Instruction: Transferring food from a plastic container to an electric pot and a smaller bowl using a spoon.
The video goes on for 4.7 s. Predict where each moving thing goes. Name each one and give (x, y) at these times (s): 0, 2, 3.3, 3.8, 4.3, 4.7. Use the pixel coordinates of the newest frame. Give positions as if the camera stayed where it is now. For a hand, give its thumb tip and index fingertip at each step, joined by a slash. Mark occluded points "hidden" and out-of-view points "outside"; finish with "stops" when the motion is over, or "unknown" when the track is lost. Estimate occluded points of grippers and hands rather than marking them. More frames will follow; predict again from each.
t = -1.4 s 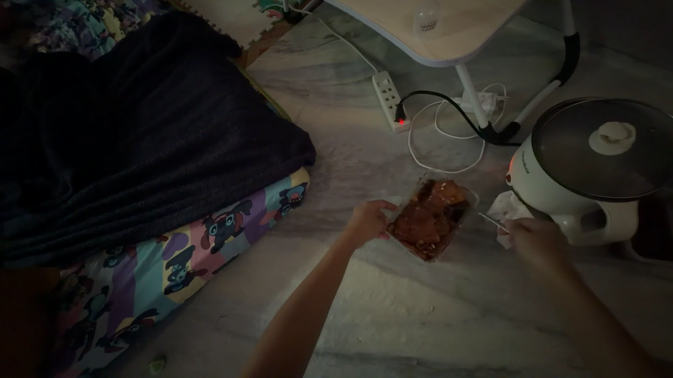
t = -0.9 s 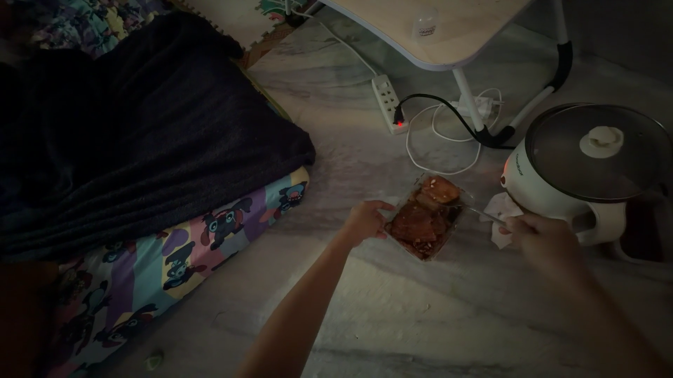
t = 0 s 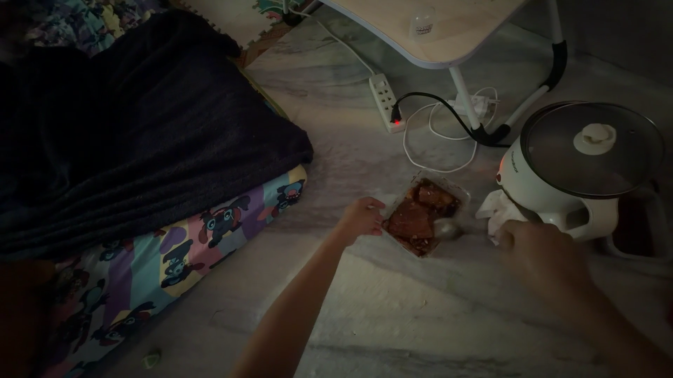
clear plastic container of marinated meat: (423, 216) (484, 232) stops
metal spoon: (467, 232) outside (666, 193) outside outside outside
glass pot lid with white knob: (591, 148) (612, 171) (609, 169) (616, 174) (599, 177) (587, 168)
slice of marinated meat: (411, 220) outside (624, 179) hidden hidden hidden
left hand: (377, 213)/(384, 208) (614, 170)/(615, 159) (634, 169)/(628, 159) (635, 168)/(633, 166) (620, 171)/(626, 164) (628, 171)/(634, 153)
right hand: (504, 242)/(508, 245) outside outside unknown

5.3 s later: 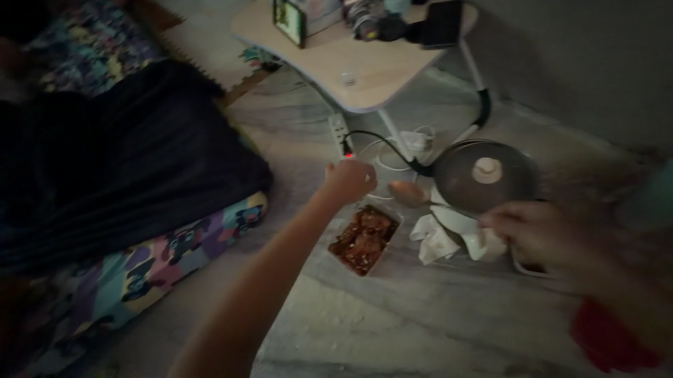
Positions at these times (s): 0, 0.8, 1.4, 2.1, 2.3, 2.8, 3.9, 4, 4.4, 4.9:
metal spoon: (442, 206) (403, 218) (387, 220) (401, 218) (401, 223) (400, 240) (405, 230) (403, 231) (396, 234) (384, 231)
left hand: (372, 184)/(371, 180) (326, 247)/(337, 233) (326, 241)/(335, 226) (324, 238)/(333, 228) (325, 234)/(332, 226) (333, 248)/(335, 225) (327, 230)/(331, 226) stops
right hand: (493, 219)/(489, 226) (422, 222)/(426, 226) (415, 239)/(408, 221) (426, 241)/(419, 222) (421, 240)/(420, 230) (420, 246)/(419, 251) (429, 238)/(431, 245) (427, 238)/(429, 245) (413, 241)/(417, 242) (410, 246)/(407, 236)

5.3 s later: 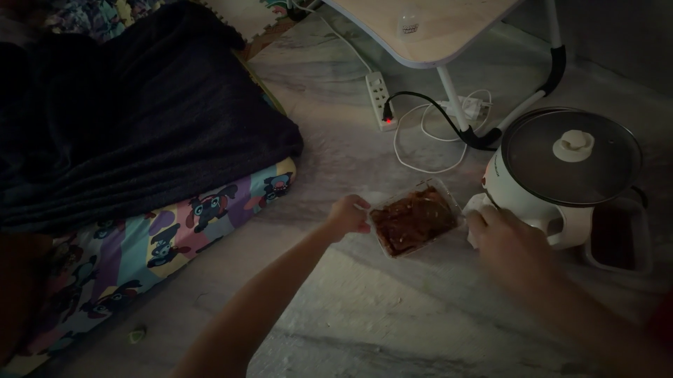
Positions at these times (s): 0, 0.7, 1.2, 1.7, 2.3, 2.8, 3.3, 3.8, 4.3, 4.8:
metal spoon: (456, 215) (452, 206) (453, 208) (443, 222) (457, 204) (456, 208) (437, 210) (453, 218) (454, 224) (458, 222)
right hand: (483, 246)/(477, 226) (473, 229)/(465, 206) (490, 239)/(482, 212) (475, 244)/(474, 242) (490, 233)/(489, 216) (498, 230)/(487, 211) (465, 225)/(462, 223) (479, 221)/(482, 222) (484, 233)/(478, 233) (503, 239)/(490, 228)

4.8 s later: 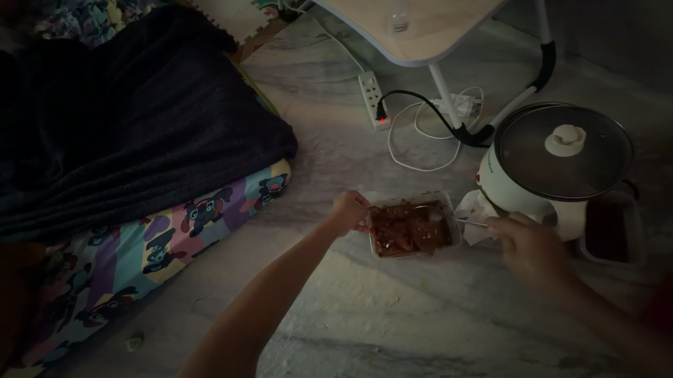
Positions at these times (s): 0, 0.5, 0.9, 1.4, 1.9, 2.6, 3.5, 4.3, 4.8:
metal spoon: (456, 219) (462, 223) (441, 207) (441, 205) (436, 214) (455, 198) (432, 210) (433, 204) (412, 191)
left hand: (368, 209)/(368, 208) (370, 207)/(370, 205) (369, 208)/(370, 201) (369, 206)/(368, 199) (372, 213)/(371, 209) (382, 224)/(379, 213) (378, 226)/(380, 216) (371, 226)/(372, 215) (369, 224)/(373, 210)
right hand: (501, 235)/(488, 225) (489, 246)/(476, 230) (470, 232)/(460, 211) (467, 226)/(458, 203) (464, 232)/(452, 215) (488, 225)/(478, 205) (469, 235)/(451, 213) (463, 224)/(447, 206) (439, 185)/(428, 189)

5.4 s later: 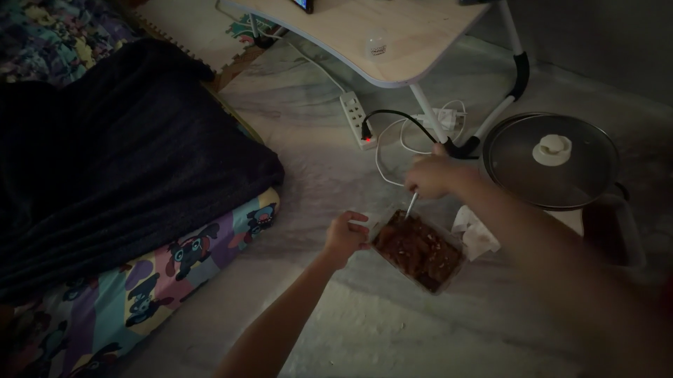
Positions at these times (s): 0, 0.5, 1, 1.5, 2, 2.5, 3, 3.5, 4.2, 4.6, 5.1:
metal spoon: (411, 205) (414, 201) (413, 186) (431, 213) (453, 246) (444, 260) (455, 259) (461, 228) (445, 235) (443, 232) (442, 228)
left hand: (366, 237)/(366, 221) (367, 231)/(364, 218) (366, 230)/(365, 220) (367, 237)/(369, 228) (369, 250)/(367, 246) (375, 260)/(369, 255) stops
right hand: (423, 193)/(418, 198) (426, 188)/(421, 188) (429, 165)/(427, 173) (473, 231)/(468, 225) (497, 274)/(478, 252) (479, 280)/(476, 269) (492, 273)/(480, 259) (497, 254)/(484, 233) (475, 244)/(470, 241) (477, 258)/(470, 244) (471, 245)/(469, 238)

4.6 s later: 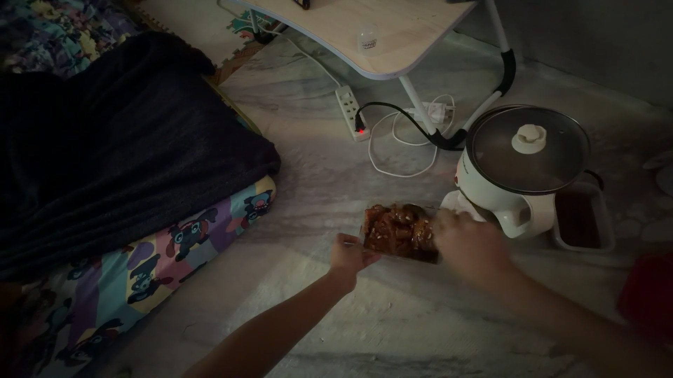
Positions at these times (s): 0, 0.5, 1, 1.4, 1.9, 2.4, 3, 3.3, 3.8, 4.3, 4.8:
metal spoon: (423, 216) (421, 212) (430, 230) (443, 240) (449, 234) (443, 224) (437, 233) (443, 221) (432, 221) (441, 222) (454, 227)
right hand: (453, 240)/(447, 227) (447, 227)/(446, 221) (449, 231)/(453, 236) (467, 244)/(462, 244) (484, 250)/(466, 229) (465, 221)/(454, 218) (460, 239)/(460, 238) (470, 239)/(469, 236) (455, 226)/(453, 223) (492, 240)/(472, 224) (490, 242)/(482, 226)

